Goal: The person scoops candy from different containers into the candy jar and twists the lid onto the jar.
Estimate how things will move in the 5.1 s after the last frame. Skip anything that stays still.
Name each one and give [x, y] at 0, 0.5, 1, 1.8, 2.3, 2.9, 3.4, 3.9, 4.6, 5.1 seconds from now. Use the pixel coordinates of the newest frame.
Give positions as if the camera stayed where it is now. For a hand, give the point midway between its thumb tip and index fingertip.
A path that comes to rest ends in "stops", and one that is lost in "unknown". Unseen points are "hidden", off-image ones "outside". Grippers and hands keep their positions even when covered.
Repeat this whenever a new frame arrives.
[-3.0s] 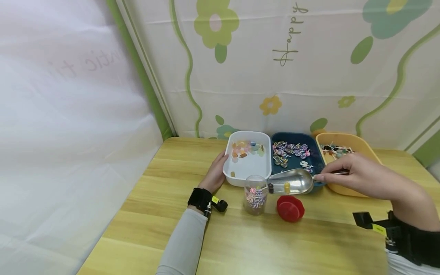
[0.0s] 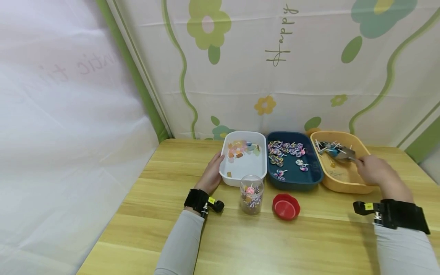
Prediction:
metal scoop: [344, 154] [337, 155] [334, 148] [330, 135] [318, 137] [288, 163] [288, 169] [288, 176] [342, 144] [366, 154]
right hand: [358, 163] [355, 162] [354, 160] [358, 151] [347, 147] [318, 164] unknown

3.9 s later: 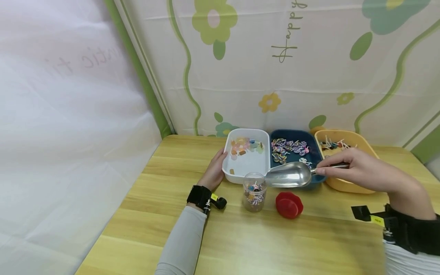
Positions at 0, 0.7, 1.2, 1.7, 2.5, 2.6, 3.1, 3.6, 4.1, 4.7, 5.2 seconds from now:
metal scoop: [292, 175] [349, 143] [373, 154] [367, 165] [359, 156] [359, 156] [346, 153] [342, 151] [339, 149] [339, 147] [338, 146]
right hand: [322, 173] [389, 148] [403, 156] [389, 167] [379, 164] [376, 163] [360, 164] [356, 162] [357, 160] stops

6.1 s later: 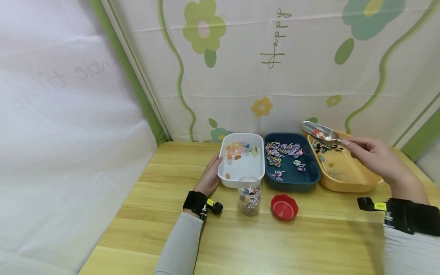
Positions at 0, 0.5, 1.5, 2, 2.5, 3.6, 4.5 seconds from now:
metal scoop: [324, 134] [304, 147] [284, 180] [283, 181] [297, 170] [352, 162] [340, 158]
right hand: [347, 144] [334, 153] [307, 177] [309, 178] [327, 168] [375, 162] [359, 160]

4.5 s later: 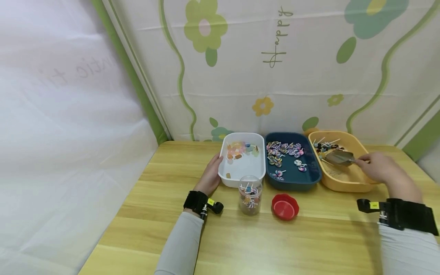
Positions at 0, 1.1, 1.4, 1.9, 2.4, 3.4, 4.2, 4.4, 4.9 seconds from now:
metal scoop: [341, 157] [333, 152] [332, 150] [328, 151] [328, 150] [318, 135] [292, 165] [287, 171] [285, 181]
right hand: [360, 160] [348, 159] [349, 158] [343, 160] [345, 159] [343, 148] [322, 168] [317, 172] [311, 178]

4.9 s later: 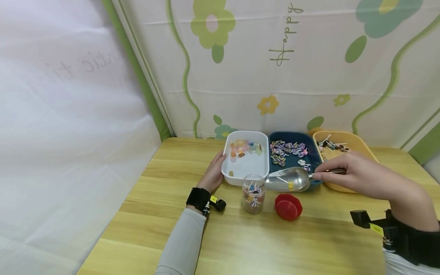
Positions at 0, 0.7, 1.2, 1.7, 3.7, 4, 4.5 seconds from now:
metal scoop: [291, 180] [293, 179] [355, 140] [363, 152] hidden [335, 150] [335, 146]
right hand: [318, 178] [321, 177] [387, 148] [391, 155] unknown

